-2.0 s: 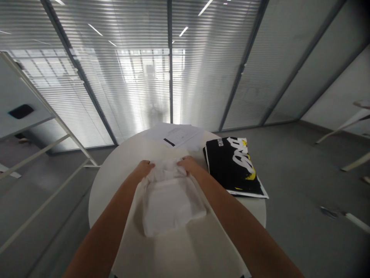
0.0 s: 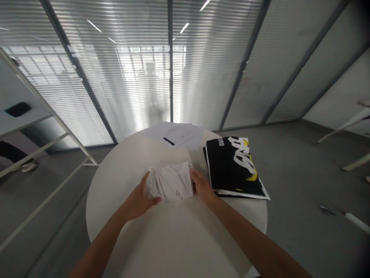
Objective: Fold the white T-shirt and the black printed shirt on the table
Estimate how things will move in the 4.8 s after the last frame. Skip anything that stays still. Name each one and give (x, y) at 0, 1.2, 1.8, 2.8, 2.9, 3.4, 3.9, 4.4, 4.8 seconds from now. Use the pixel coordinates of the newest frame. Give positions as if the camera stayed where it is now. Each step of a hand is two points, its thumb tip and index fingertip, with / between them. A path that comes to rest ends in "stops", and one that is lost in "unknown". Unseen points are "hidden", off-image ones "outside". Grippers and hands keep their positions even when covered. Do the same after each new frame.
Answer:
white T-shirt: (171, 182) (171, 195) (170, 199) (176, 195) (176, 193) (175, 189) (178, 178) (175, 175) (177, 185)
left hand: (159, 192)/(151, 171) (150, 207)/(148, 209) (158, 175)/(155, 184) (171, 222)/(162, 203) (172, 219)/(166, 214) (169, 217)/(163, 204) (161, 191)/(164, 175) (179, 189)/(168, 170) (155, 197)/(165, 185)
right hand: (187, 172)/(186, 170) (193, 189)/(193, 173) (187, 179)/(191, 168) (192, 209)/(187, 190) (194, 206)/(187, 190) (197, 198)/(190, 190) (196, 188)/(189, 180) (188, 173)/(184, 168) (200, 196)/(190, 194)

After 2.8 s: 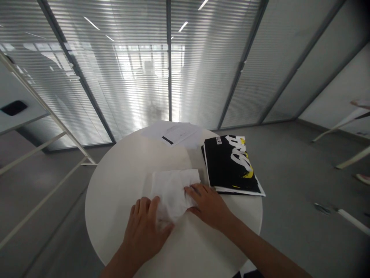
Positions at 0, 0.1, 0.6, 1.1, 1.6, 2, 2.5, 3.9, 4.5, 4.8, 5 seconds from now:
white T-shirt: (174, 193) (174, 191) (174, 187) (176, 176) (174, 173) (176, 183) (175, 188) (167, 201) (165, 192) (165, 191) (170, 188)
left hand: (169, 219)/(160, 201) (170, 216)/(165, 211) (168, 214)/(162, 201) (159, 189)/(162, 173) (177, 187)/(167, 168) (154, 195)/(164, 183) (169, 182)/(167, 170) (152, 176)/(146, 193) (157, 173)/(160, 171) (157, 171)/(164, 175) (155, 170)/(162, 172)
right hand: (191, 206)/(186, 188) (192, 203)/(185, 188) (195, 195)/(188, 187) (194, 186)/(187, 178) (187, 171)/(183, 166) (198, 193)/(188, 191) (184, 177)/(184, 167) (177, 176)/(181, 183) (174, 171)/(173, 168) (172, 172)/(167, 171) (175, 170)/(172, 167)

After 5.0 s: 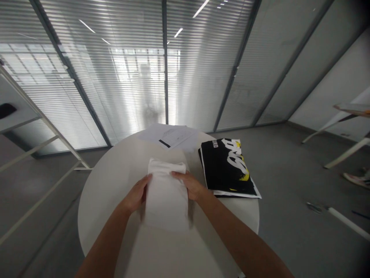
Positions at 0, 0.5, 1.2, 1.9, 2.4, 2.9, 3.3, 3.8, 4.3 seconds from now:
white T-shirt: (167, 194) (226, 157) (228, 162) stops
left hand: (152, 175)/(159, 177) (152, 179)/(154, 179) (153, 188)/(155, 179) unknown
right hand: (172, 175)/(169, 172) (226, 136)/(225, 140) (188, 191)/(181, 179) (178, 200)/(178, 183) unknown

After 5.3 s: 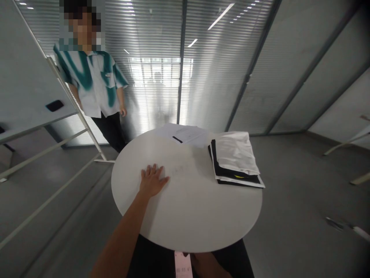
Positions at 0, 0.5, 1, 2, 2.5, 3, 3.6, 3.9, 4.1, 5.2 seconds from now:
white T-shirt: (235, 153) (235, 153) (235, 153) (235, 153) (239, 151) (233, 150) (153, 137) (143, 147) (140, 147) (140, 147)
stack of folded shirts with black printed shirt: (234, 171) (234, 171) (234, 171) (234, 171) (235, 172) (231, 174) (150, 159) (142, 164) stops
right hand: (188, 259)/(180, 256) (255, 202)/(242, 200) (238, 150)/(246, 153) (239, 149)/(247, 150) (244, 152)/(239, 159) (239, 149)/(230, 154) (164, 137)/(162, 141) (152, 146)/(154, 148) (159, 152)/(160, 150) (207, 175)/(208, 165)

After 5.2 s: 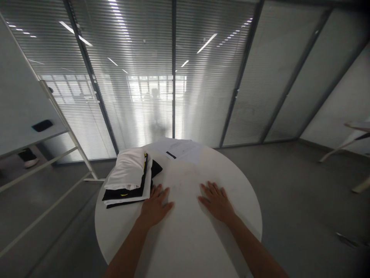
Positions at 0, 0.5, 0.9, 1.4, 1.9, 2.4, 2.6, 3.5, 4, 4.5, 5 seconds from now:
left hand: (171, 203)/(169, 189) (164, 201)/(162, 187) (164, 202)/(163, 188) (173, 210)/(171, 193) unknown

